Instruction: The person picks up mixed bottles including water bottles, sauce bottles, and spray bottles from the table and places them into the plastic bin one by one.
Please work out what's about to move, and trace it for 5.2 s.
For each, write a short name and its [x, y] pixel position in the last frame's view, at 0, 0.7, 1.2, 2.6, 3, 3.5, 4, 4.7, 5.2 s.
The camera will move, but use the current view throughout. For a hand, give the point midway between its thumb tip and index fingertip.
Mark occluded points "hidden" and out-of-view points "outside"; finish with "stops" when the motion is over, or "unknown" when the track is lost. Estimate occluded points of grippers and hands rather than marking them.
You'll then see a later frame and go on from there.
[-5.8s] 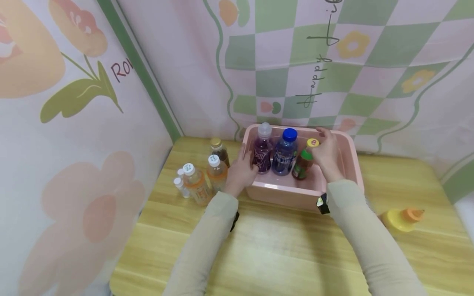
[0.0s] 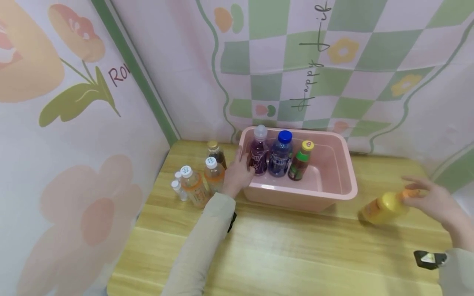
yellow squeeze bottle with orange cap: hidden [395, 175] [393, 156] [328, 158] [322, 164] [319, 168] stops

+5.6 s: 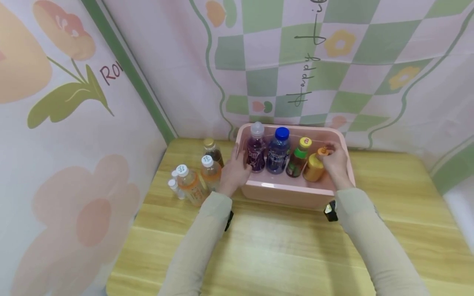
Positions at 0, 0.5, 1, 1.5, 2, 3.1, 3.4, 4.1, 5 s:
left hand: [256, 157] [256, 157] [257, 157] [257, 156] [257, 155] [250, 150] [225, 150] [197, 160] [195, 165]
right hand: [332, 150] [337, 149] [345, 149] [344, 152] [342, 154] stops

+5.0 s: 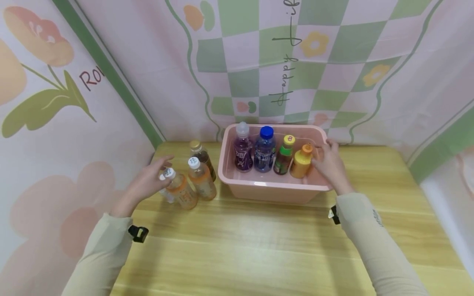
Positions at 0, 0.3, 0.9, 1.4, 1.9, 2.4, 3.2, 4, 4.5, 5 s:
orange drink bottle with white cap: [181, 189] [181, 189] [181, 190] [181, 189] [180, 187] [185, 187] [213, 176] [230, 151] [230, 147] [237, 147]
left hand: [182, 168] [182, 167] [183, 169] [183, 167] [180, 160] [187, 158] [222, 144] [240, 112] [238, 107] [239, 116]

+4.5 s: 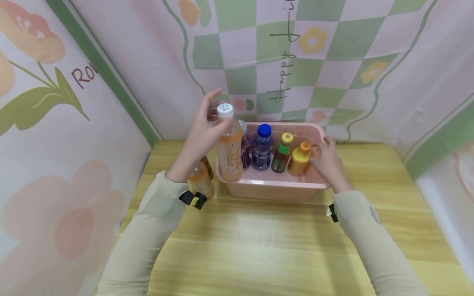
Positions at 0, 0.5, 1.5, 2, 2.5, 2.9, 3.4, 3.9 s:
orange drink bottle with white cap: [229, 146] [234, 145] [240, 161] stops
left hand: [236, 105] [237, 114] [250, 143] [251, 145] [252, 144] [251, 145] [248, 146] [246, 143]

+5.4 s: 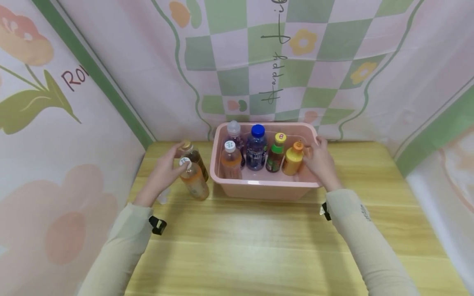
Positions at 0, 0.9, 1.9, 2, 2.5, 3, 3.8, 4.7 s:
orange drink bottle with white cap: [194, 179] [194, 179] [190, 172] [189, 169] [188, 160] [192, 153] [229, 147] [249, 152]
left hand: [197, 152] [200, 157] [190, 148] [187, 145] [182, 132] [186, 119] [231, 109] [258, 123]

